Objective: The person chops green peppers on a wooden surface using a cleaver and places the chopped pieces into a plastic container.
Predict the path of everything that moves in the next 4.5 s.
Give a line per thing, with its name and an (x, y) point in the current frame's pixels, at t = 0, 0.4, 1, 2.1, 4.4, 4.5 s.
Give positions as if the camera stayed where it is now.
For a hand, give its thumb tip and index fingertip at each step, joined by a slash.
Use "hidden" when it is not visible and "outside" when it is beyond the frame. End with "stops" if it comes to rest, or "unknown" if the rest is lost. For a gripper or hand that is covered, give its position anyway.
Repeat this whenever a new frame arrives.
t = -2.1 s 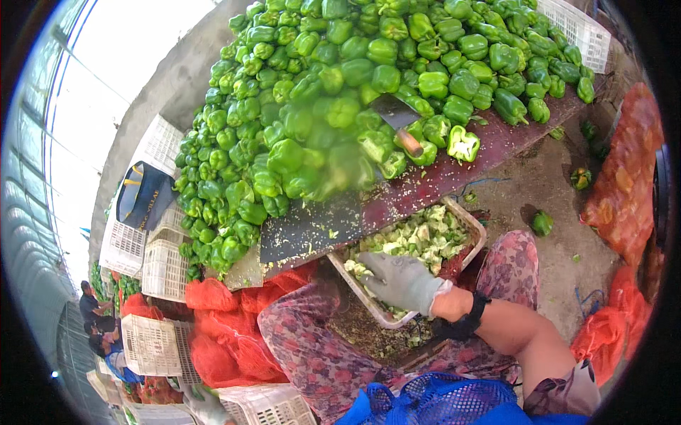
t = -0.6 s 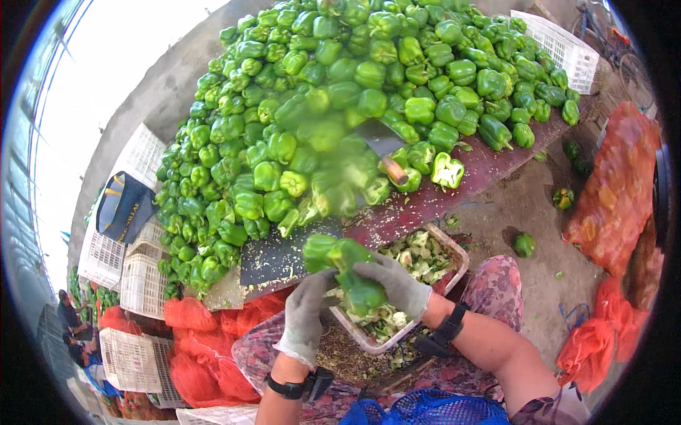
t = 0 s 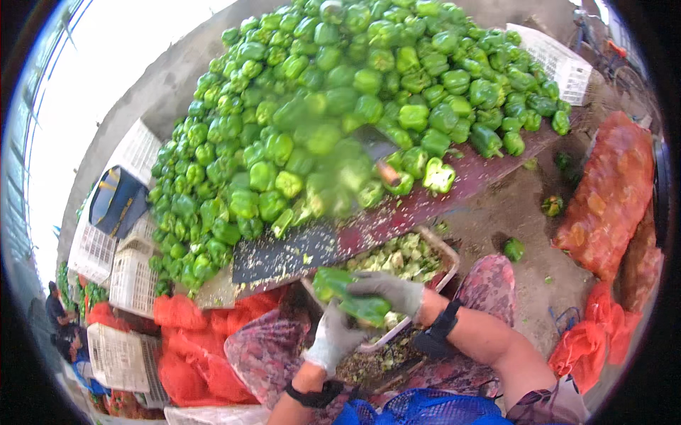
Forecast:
long green pepper half: (351, 296) (349, 293) (348, 286) (391, 235) hidden hidden
left hand: (380, 330)/(366, 297) (374, 325)/(360, 297) (382, 315)/(364, 297) (358, 298)/(329, 283) (337, 308)/(328, 290) (336, 309)/(328, 290)
right hand: (352, 285)/(338, 285) (350, 281)/(336, 282) (355, 269)/(343, 273) (390, 258)/(396, 222) (341, 316)/(336, 277) (340, 316)/(336, 275)

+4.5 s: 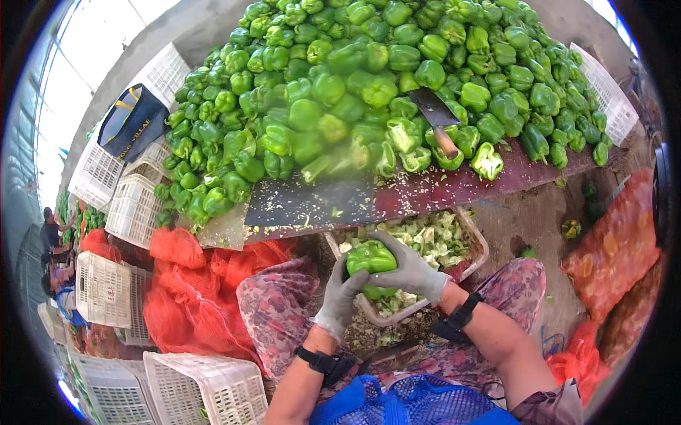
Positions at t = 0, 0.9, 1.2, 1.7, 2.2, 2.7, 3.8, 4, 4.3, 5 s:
cleaver with wooden handle: (437, 117) (437, 117) (437, 117) (437, 117) (437, 108) (367, 205) (337, 187) (345, 190) (355, 182) (441, 115)
green bell pepper: (371, 262) (360, 268) (368, 264) (335, 224) (342, 203) (341, 205) (341, 191) (343, 189) (335, 206) (336, 211)
left hand: (366, 273)/(356, 251) (373, 291)/(331, 246) (371, 290)/(345, 245) (328, 228)/(315, 213) (337, 199)/(320, 201) (331, 208)/(325, 208) (345, 204)/(336, 201) (344, 206)/(334, 203) (330, 214)/(324, 214) (332, 224)/(323, 218)
right hand: (370, 283)/(372, 236) (371, 279)/(375, 241) (377, 276)/(379, 236) (418, 177)/(432, 150) (447, 134)/(449, 115) (389, 232)/(394, 212) (354, 213)/(360, 204) (360, 218)/(361, 197) (379, 203)/(385, 189) (369, 214)/(359, 190)

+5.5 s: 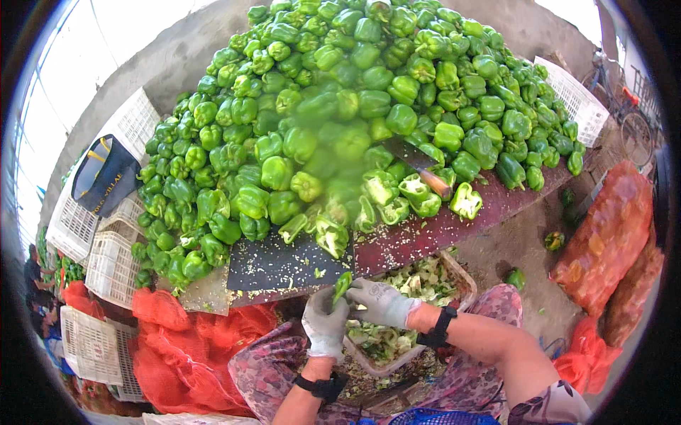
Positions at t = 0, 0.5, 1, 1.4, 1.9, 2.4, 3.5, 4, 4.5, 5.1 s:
green bell pepper: (342, 288) (347, 305) (351, 320) (343, 324) (349, 318) (347, 331) (337, 333) (319, 341) outside hidden
left hand: (341, 300)/(334, 291) (330, 293)/(343, 283) (340, 307)/(355, 299) (324, 310)/(336, 301) (328, 301)/(338, 288) (322, 316)/(343, 304) (324, 323)/(324, 300) (332, 339)/(313, 309) (166, 421)/(138, 414) (327, 274)/(311, 256)
right hand: (355, 314)/(346, 296) (361, 328)/(360, 307) (368, 341)/(362, 323) (384, 307)/(386, 288) (367, 300)/(360, 275) (361, 311)/(360, 303) (351, 334)/(355, 313) (361, 310)/(355, 297) (374, 301)/(375, 289) (375, 314)/(376, 301)

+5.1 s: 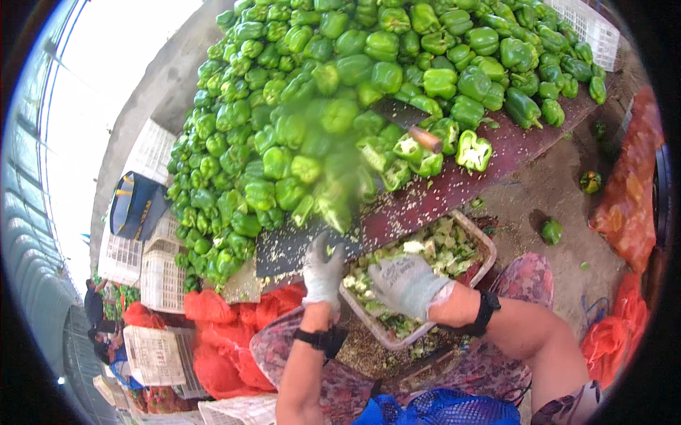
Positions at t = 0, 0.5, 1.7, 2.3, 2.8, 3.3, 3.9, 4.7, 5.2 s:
green pepper half: (335, 211) (323, 224) (362, 264) (369, 236) (368, 259) (385, 310) (377, 272) (361, 291) (372, 270)
left hand: (334, 251)/(318, 235) (339, 233)/(326, 221) (376, 284)/(369, 272) (376, 303)/(375, 287) (365, 304)/(362, 288) (361, 310)/(355, 297) (354, 302)/(336, 278) (301, 294)/(331, 269) (313, 295)/(344, 273)
right hand: (375, 289)/(378, 275) (376, 283)/(383, 270) (373, 245)/(365, 247) (389, 212)/(371, 214) (360, 253)/(367, 225) (349, 304)/(361, 292) (372, 230)/(361, 237) (367, 240)/(359, 243) (370, 231)/(367, 235)

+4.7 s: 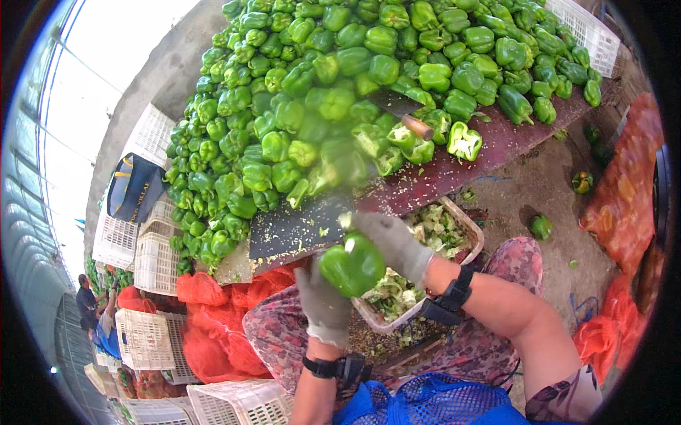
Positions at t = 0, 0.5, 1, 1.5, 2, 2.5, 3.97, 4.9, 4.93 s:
green pepper half: (352, 265) (363, 246) (347, 278) (340, 278) (342, 279) (351, 288) (350, 296) hidden hidden
left hand: (294, 269)/(324, 247) (305, 271)/(337, 252) (315, 275)/(339, 255) (315, 279)/(339, 260) (308, 278)/(331, 258) (323, 278)/(345, 262) (319, 298)/(339, 277) (265, 265)/(248, 251) (281, 250)/(267, 235)
right hand: (360, 217)/(352, 221) (363, 208)/(360, 215) (362, 224)/(348, 221) (341, 286)/(351, 275) (347, 253)/(350, 247) (339, 264)/(342, 276) (346, 260)/(332, 248) (351, 241)/(346, 246) (353, 242)/(347, 245)

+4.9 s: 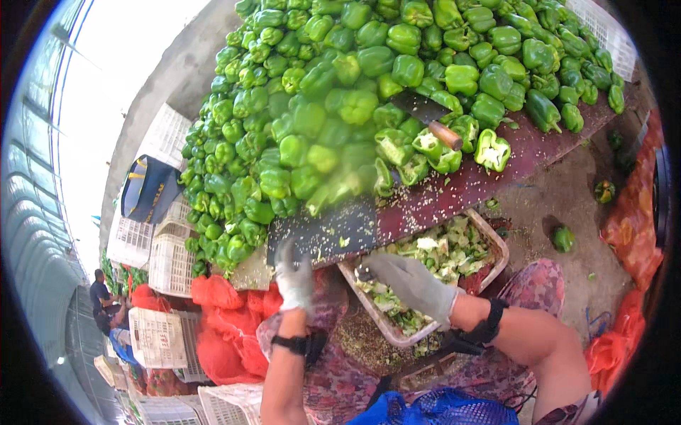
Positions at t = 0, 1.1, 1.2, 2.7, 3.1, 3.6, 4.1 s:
narrow green pepper piece: (318, 199) (400, 271) (400, 274) hidden hidden (397, 247) (395, 259)
left hand: (298, 262)/(284, 245) (402, 302)/(399, 279) (402, 303)/(400, 282) (332, 281)/(355, 258) (327, 280)/(354, 252) (367, 258)/(367, 246) (345, 209)/(335, 194)
right hand: (375, 263)/(368, 263) (377, 245)/(370, 235) (377, 246)/(367, 237) (374, 293)/(350, 274) (373, 301)/(343, 280) (405, 220)/(391, 214) (391, 231)/(383, 232)

